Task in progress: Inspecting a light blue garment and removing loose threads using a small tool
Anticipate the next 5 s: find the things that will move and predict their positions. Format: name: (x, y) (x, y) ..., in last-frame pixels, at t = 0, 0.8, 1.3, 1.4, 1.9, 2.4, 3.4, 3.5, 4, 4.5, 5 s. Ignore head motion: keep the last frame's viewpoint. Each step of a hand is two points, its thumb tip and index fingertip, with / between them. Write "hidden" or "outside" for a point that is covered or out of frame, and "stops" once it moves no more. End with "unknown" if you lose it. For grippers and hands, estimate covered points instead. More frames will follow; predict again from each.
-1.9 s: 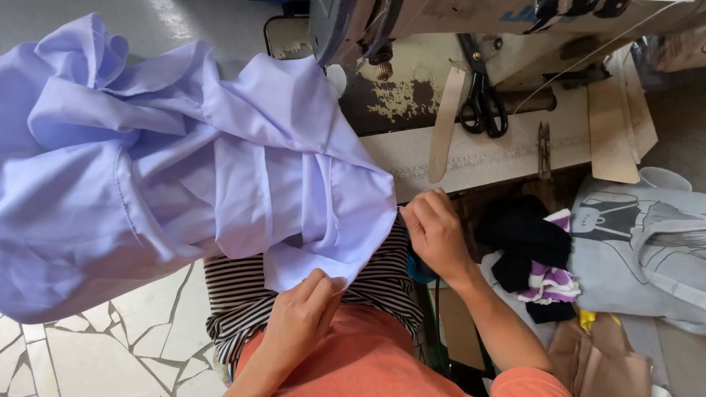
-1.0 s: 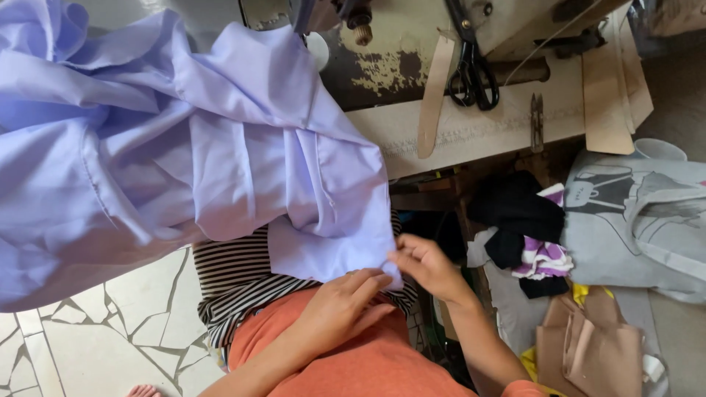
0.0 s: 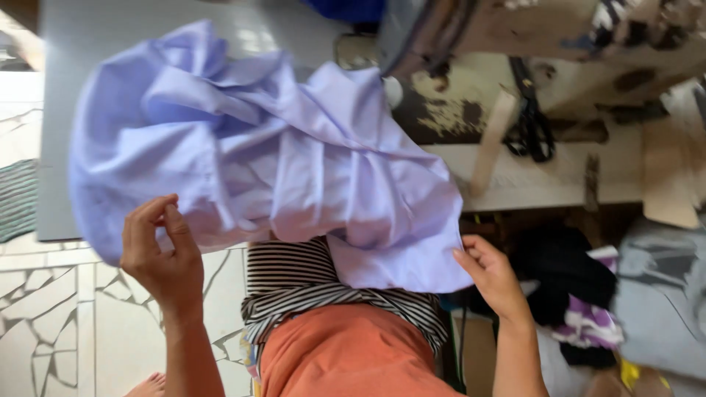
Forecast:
light blue garment: (259, 165) (205, 153) (219, 164) (219, 164) (268, 170) (267, 174) (258, 166) (251, 161) (251, 167) (255, 168) (257, 163)
left hand: (164, 207)/(171, 202) (50, 294)/(51, 302) (242, 328)/(249, 314) (231, 293)/(234, 273) (218, 86)/(208, 92) (205, 109)/(181, 75) (304, 182)/(300, 148) (322, 204)/(328, 183) (343, 243)/(344, 203) (280, 178)/(284, 163) (314, 197)/(299, 158)
right hand: (455, 254)/(451, 250) (236, 89)/(227, 85) (348, 115)/(344, 104) (366, 132)/(360, 129) (294, 259)/(286, 251) (337, 269)/(343, 264) (348, 132)/(351, 130) (352, 123)/(353, 109) (360, 104)/(359, 104) (379, 107)/(378, 106) (384, 105)/(381, 106)

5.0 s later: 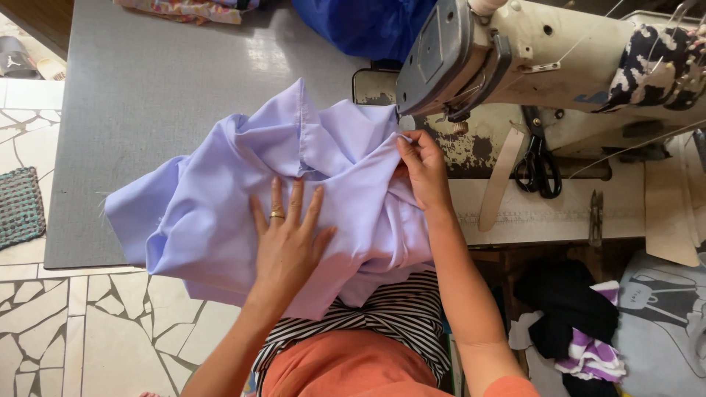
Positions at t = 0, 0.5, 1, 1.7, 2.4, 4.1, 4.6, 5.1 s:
light blue garment: (281, 198) (286, 194) (283, 182) (293, 195) (305, 183) (290, 198) (287, 196) (283, 199)
left hand: (333, 229)/(319, 190) (373, 227)/(366, 191) (371, 224)/(365, 189) (285, 200)/(294, 181) (275, 190)/(273, 156) outside/(409, 393) unknown
right hand: (402, 139)/(399, 140) (394, 138)/(399, 138) (363, 216)/(349, 175) (395, 177)/(393, 159) (334, 210)/(340, 170) (322, 318)/(323, 318) (319, 313)/(319, 313) (315, 311)/(314, 309)

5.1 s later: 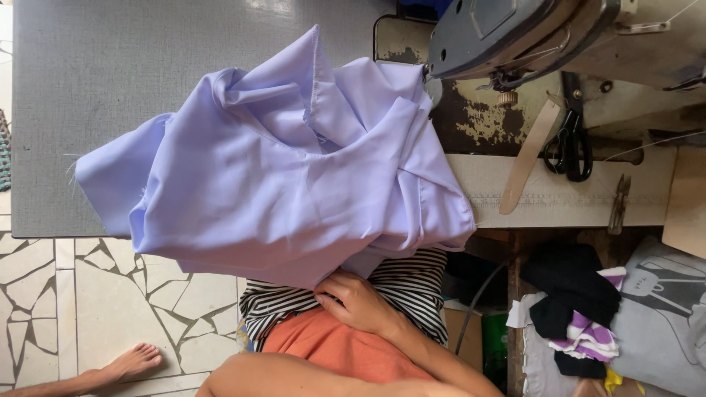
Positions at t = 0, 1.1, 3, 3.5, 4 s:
light blue garment: (287, 176) (280, 198) (165, 87) (204, 97) (229, 119)
right hand: (318, 296)/(317, 294) (496, 114)/(501, 122) unknown

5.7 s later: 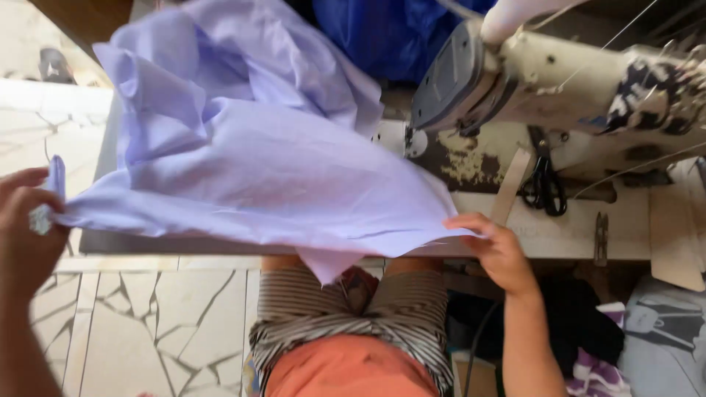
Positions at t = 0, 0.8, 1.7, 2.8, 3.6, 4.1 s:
light blue garment: (259, 149) (272, 170) (272, 151) (313, 147) (335, 148) (333, 147)
left hand: (61, 214)/(57, 207) (170, 222)/(150, 191) (174, 206)/(169, 208) (312, 255)/(310, 253) (351, 149)/(347, 113) (344, 240)/(339, 218)
right hand: (464, 238)/(450, 226) (481, 310)/(475, 311) (269, 276)/(270, 232) (284, 232)/(288, 202) (385, 193)/(385, 184) (420, 199)/(422, 181)

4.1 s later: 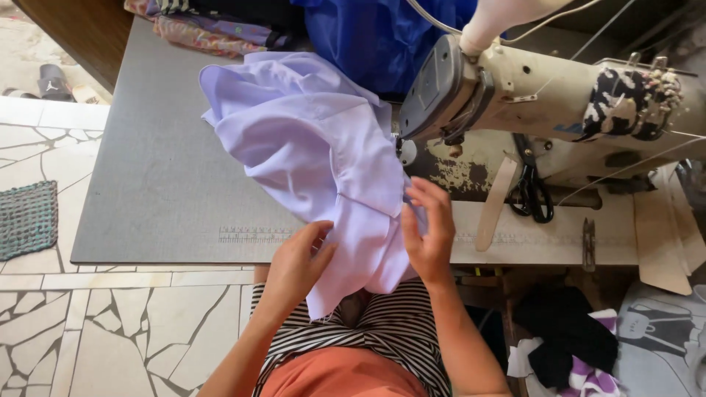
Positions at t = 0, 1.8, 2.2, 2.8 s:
light blue garment: (325, 160) (295, 174) stops
metal thread snips: (588, 244) (601, 231) (613, 218) (613, 218)
right hand: (407, 205)/(408, 188) (597, 240)/(597, 240) (578, 227)/(577, 219) (525, 207)/(541, 194)

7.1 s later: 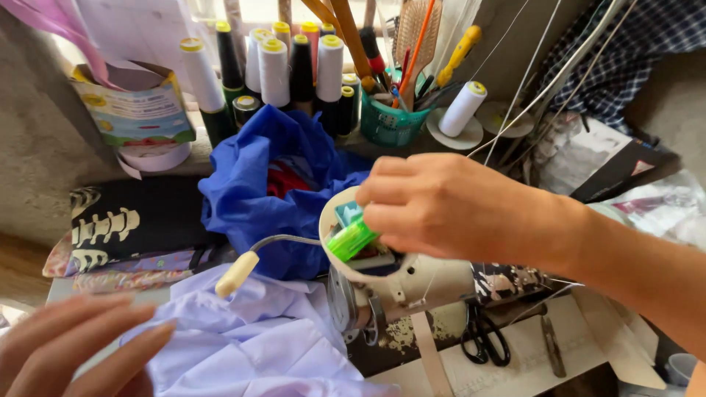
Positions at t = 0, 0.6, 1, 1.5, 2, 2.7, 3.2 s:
green lighter: (353, 238) (359, 210) (364, 203) (379, 204) (391, 198) (352, 253) hidden
left hand: (142, 365)/(174, 323) (335, 226)/(333, 249) (322, 274)/(326, 280) (309, 287)/(320, 295) (327, 247)/(323, 248) outside outside
right hand: (372, 225)/(394, 227) (381, 219)/(400, 217) (382, 222)/(406, 222) (387, 217)/(413, 223) (400, 210)/(424, 222) (361, 247)/(388, 246) unknown

